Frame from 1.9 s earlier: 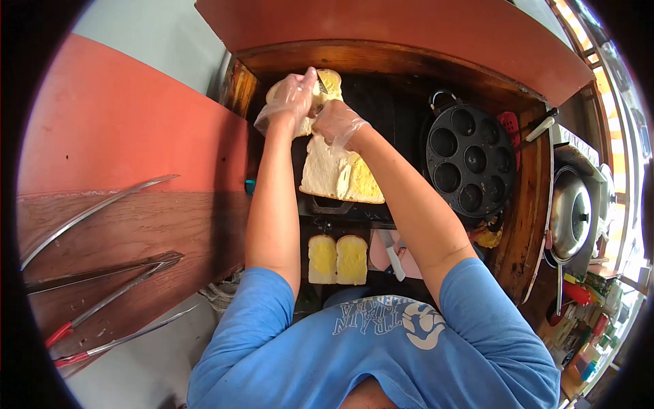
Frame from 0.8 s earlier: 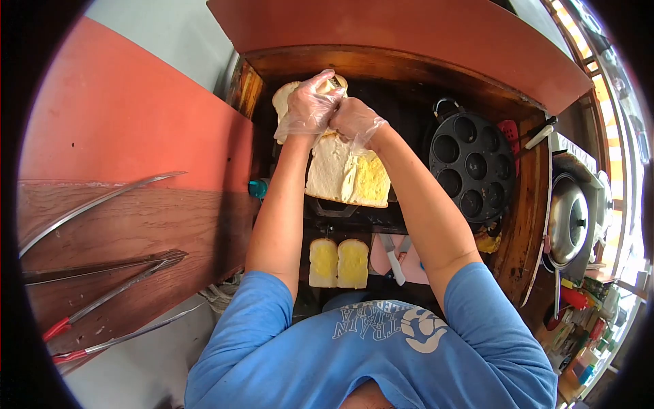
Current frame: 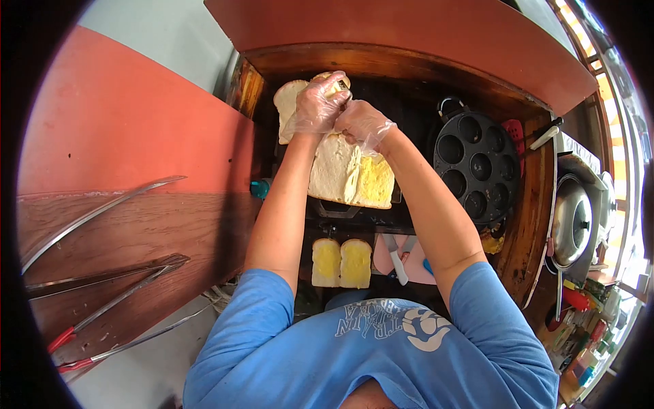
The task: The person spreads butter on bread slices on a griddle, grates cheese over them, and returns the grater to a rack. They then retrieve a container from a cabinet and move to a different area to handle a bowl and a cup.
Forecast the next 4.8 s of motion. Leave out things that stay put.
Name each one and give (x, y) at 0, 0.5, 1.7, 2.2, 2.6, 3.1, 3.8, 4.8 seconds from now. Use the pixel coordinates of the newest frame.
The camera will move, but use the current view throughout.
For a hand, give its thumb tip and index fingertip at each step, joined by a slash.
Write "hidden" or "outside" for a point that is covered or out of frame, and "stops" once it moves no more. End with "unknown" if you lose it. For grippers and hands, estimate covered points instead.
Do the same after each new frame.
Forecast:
small metal hand grater: (341, 87) (339, 93) (334, 96) (326, 85) (333, 88) (332, 95) (325, 93) (333, 93)
left hand: (346, 91)/(342, 73) (341, 93)/(333, 75) (335, 79)/(328, 62) (326, 97)/(319, 83) (334, 86)/(330, 72) (330, 80)/(328, 71) (325, 105)/(307, 83) (331, 97)/(322, 85)
right hand: (336, 125)/(338, 124) (342, 130)/(339, 128) (337, 132)/(339, 132) (338, 130)/(338, 128) (345, 128)/(342, 126) (344, 135)/(340, 133) (321, 139)/(323, 136) (324, 134)/(329, 127)

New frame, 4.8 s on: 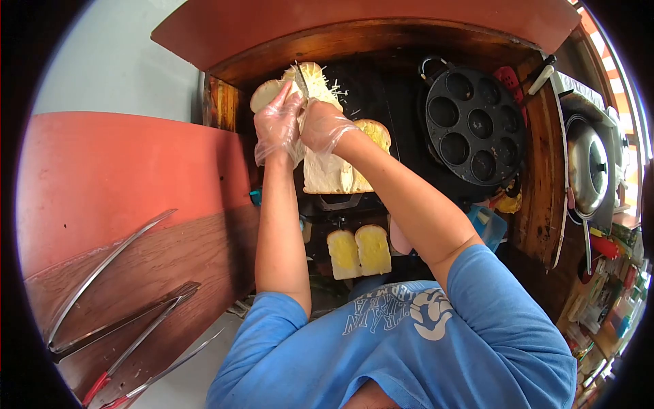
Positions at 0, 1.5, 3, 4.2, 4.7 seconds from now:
small metal hand grater: (301, 85) (300, 85) (299, 111) (310, 137) (312, 143)
pale cheese block: hidden hidden (283, 75) (300, 57) (303, 75)
left hand: (300, 90)/(289, 80) (300, 92)/(290, 89) (274, 75)/(282, 67) (294, 54)/(298, 48) (295, 73)/(300, 66)
right hand: (303, 129)/(308, 120) (303, 132)/(310, 133) (325, 133)/(329, 128) (353, 157)/(349, 146) (349, 164)/(350, 162)

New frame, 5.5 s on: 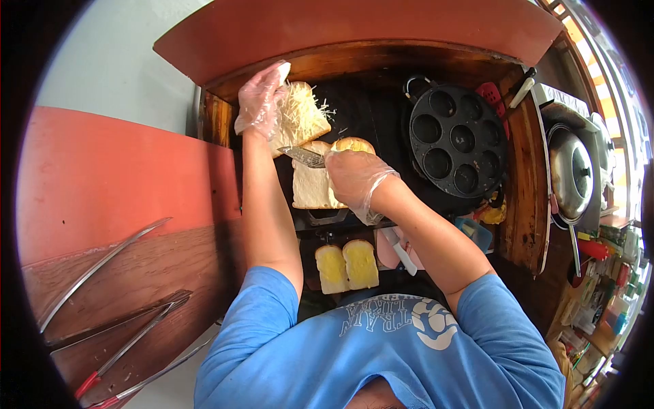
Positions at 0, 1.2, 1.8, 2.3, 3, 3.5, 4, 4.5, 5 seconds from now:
small metal hand grater: (304, 156) (339, 134) (391, 171) (341, 134) (532, 222) (527, 247) (495, 311) hidden hidden
pale cheese block: (283, 72) (293, 88) (309, 99) (327, 110) hidden hidden (476, 245) stops
left hand: (279, 68)/(282, 62) (287, 88)/(291, 80) (303, 94)/(304, 89) (306, 108)/(313, 92) (476, 261)/(475, 254) (475, 249)/(471, 242) (451, 306)/(453, 302) (56, 331)/(58, 303) (47, 312)/(53, 284)
right hand: (344, 178)/(342, 171) (376, 141)/(376, 139) (429, 186)/(427, 178) (366, 139)/(366, 137) (549, 259)/(551, 239) (537, 267)/(536, 261) (539, 305)/(538, 274) (505, 314)/(501, 285) (491, 304)/(492, 279)

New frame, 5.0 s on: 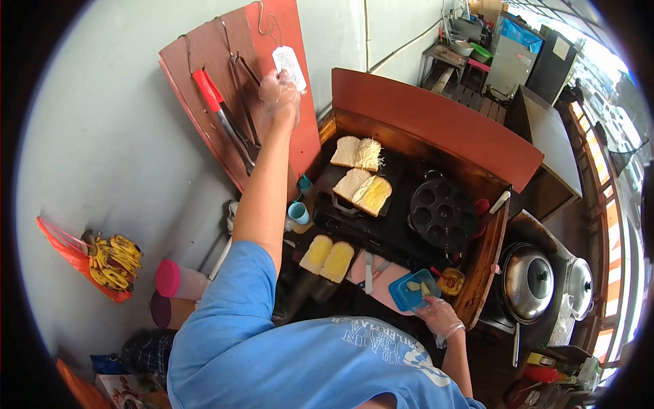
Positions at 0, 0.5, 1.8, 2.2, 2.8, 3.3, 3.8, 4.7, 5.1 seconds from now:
small metal hand grater: (289, 67) (287, 84) stops
pale cheese block: (424, 289) (424, 289) (438, 296) hidden hidden hidden hidden hidden hidden
clear square plastic container: (416, 290) (416, 290) (430, 299) (417, 292) (424, 294) (419, 299) (332, 275) (217, 244) (232, 245)
blue square plastic lid: (411, 291) (411, 291) (399, 306) (397, 293) (428, 294) (421, 299) (333, 274) (215, 240) (230, 243)
left hand: (286, 70)/(290, 74) (286, 88)/(288, 89) (389, 314)/(392, 311) (389, 277)/(385, 273) (423, 305)/(438, 282) (411, 312)/(431, 286) (329, 292)/(332, 257) (221, 249)/(207, 222) (242, 219)/(241, 203)
right hand: (418, 310)/(425, 298) (420, 309)/(423, 305) (433, 313)/(430, 314) (421, 307)/(422, 308) (427, 303)/(426, 308) (420, 306)/(422, 309) (404, 292)/(400, 294) (359, 280)/(360, 282) (374, 280)/(378, 285)

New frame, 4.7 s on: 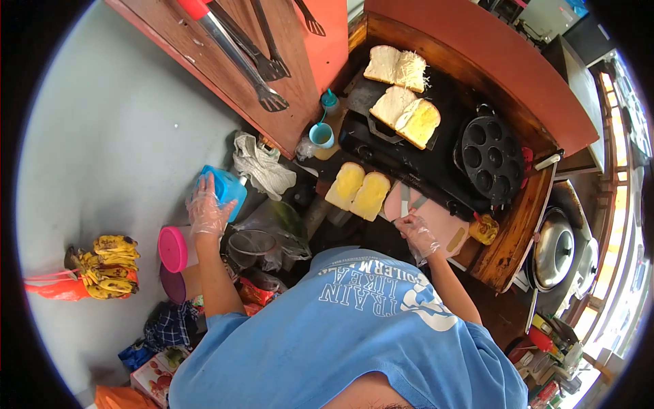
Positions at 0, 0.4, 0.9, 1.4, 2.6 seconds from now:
clear square plastic container: (225, 196) (248, 208) hidden hidden hidden
blue square plastic lid: (221, 192) (245, 205) hidden hidden hidden
dark red bowl with a utensil in it: (517, 351) (517, 351) (517, 351) (517, 351) (499, 370)
cream plastic cup with orange contents: (516, 377) (516, 377) (516, 377) (516, 377) (483, 408)
left hand: (230, 202)/(207, 170) (257, 168)/(253, 146) (473, 242)/(478, 242) (507, 371)/(509, 366) (503, 362)/(503, 360)
right hand: (398, 224)/(398, 225) (421, 232)/(422, 234) (456, 332)/(450, 333) (497, 380)/(491, 378) outside

